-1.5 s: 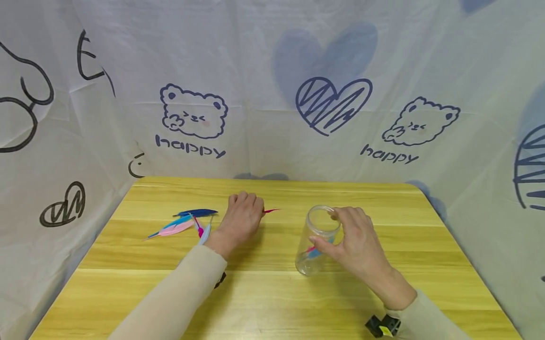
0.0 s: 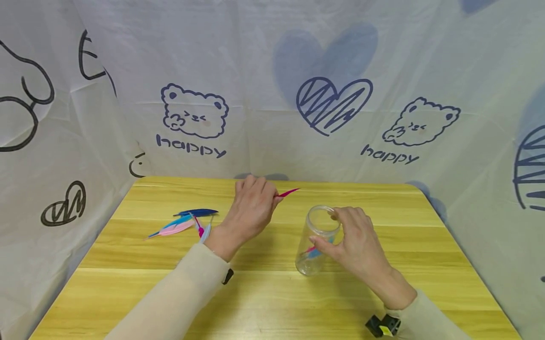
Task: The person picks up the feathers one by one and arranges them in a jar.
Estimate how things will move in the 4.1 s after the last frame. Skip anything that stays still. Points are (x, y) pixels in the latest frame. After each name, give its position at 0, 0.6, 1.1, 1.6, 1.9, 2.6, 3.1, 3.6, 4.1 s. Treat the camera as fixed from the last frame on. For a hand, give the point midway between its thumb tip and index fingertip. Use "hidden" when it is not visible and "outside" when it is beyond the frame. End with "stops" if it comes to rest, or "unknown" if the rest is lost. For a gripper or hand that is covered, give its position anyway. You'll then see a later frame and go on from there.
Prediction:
magenta feather: (284, 195) (307, 188) (340, 188) (354, 203) (346, 204) (314, 241) stops
pale blue-grey feather: (205, 235) (205, 235) (205, 235) (205, 235) (205, 235) (205, 235) (205, 235) (209, 227) (211, 221)
magenta feather: (201, 231) (201, 231) (201, 231) (201, 231) (201, 231) (201, 231) (201, 231) (199, 225) (197, 220)
left hand: (275, 196) (295, 191) (324, 191) (335, 205) (332, 208) (321, 204) (279, 197) (225, 204) (222, 232)

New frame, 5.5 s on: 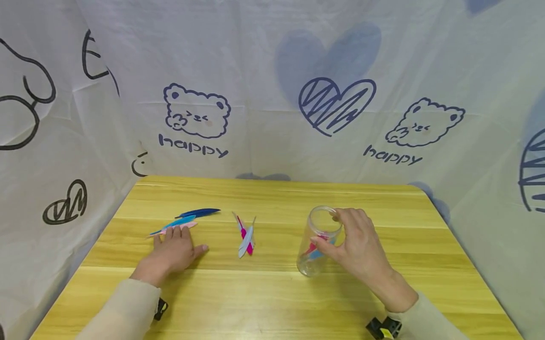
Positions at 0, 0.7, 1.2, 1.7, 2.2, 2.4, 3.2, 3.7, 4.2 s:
light pink feather: (184, 227) (211, 237) (211, 237) (208, 237) (207, 236) (205, 234) (203, 237) (211, 231) (225, 221)
left hand: (199, 232) (224, 243) (209, 232) (202, 238) (200, 233) (202, 232) (196, 239) (207, 231) (219, 222)

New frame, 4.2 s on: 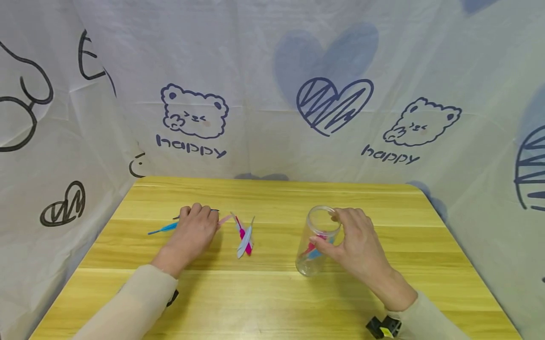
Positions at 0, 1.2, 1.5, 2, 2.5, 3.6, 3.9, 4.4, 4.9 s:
light pink feather: (223, 221) (254, 191) (261, 187) (280, 180) (309, 178) (344, 192) (342, 192) (319, 241) (319, 241)
left hand: (218, 222) (248, 196) (253, 193) (271, 190) (296, 186) (328, 197) (326, 198) (325, 199) (322, 203)

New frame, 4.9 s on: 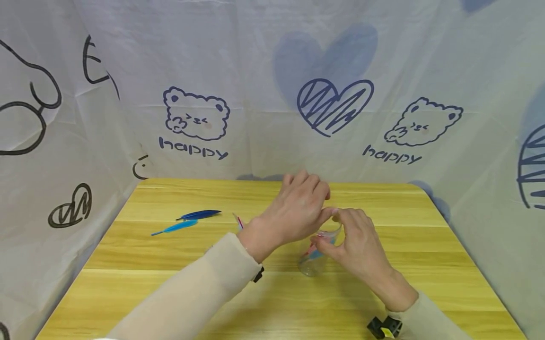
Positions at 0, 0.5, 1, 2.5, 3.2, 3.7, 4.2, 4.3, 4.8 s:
bright blue feather: (178, 227) (178, 227) (178, 227) (182, 229) (189, 240) (191, 241) (202, 241) stops
left hand: (323, 204) (285, 194) (239, 195) (191, 237) (198, 257) (200, 258) (204, 249) (199, 247) (195, 237)

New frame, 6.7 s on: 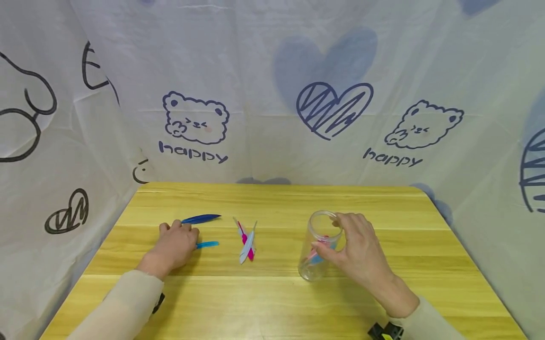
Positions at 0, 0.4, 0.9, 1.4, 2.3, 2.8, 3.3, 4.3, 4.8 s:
bright blue feather: (202, 245) (203, 236) (203, 239) (205, 231) (219, 213) (239, 202) (268, 190) (337, 186) (336, 199)
left hand: (197, 239) (197, 233) (194, 232) (197, 228) (213, 214) (233, 204) (259, 197) (322, 195) (325, 205)

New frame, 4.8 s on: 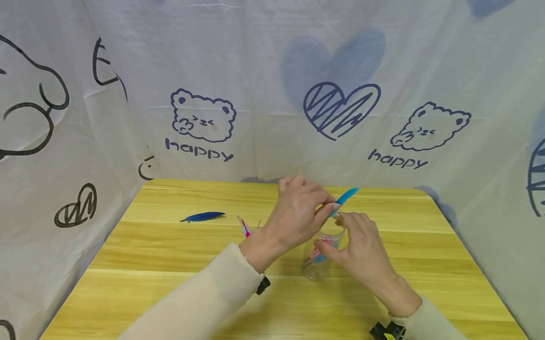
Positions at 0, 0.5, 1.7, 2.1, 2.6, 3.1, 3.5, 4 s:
bright blue feather: (342, 199) (326, 250) stops
dark blue feather: (204, 216) (204, 216) (204, 216) (204, 216) (216, 217) (226, 231) (231, 240) (225, 240)
left hand: (331, 204) (323, 202) (202, 200) (205, 212) (208, 226) (219, 241) (220, 243) (225, 231)

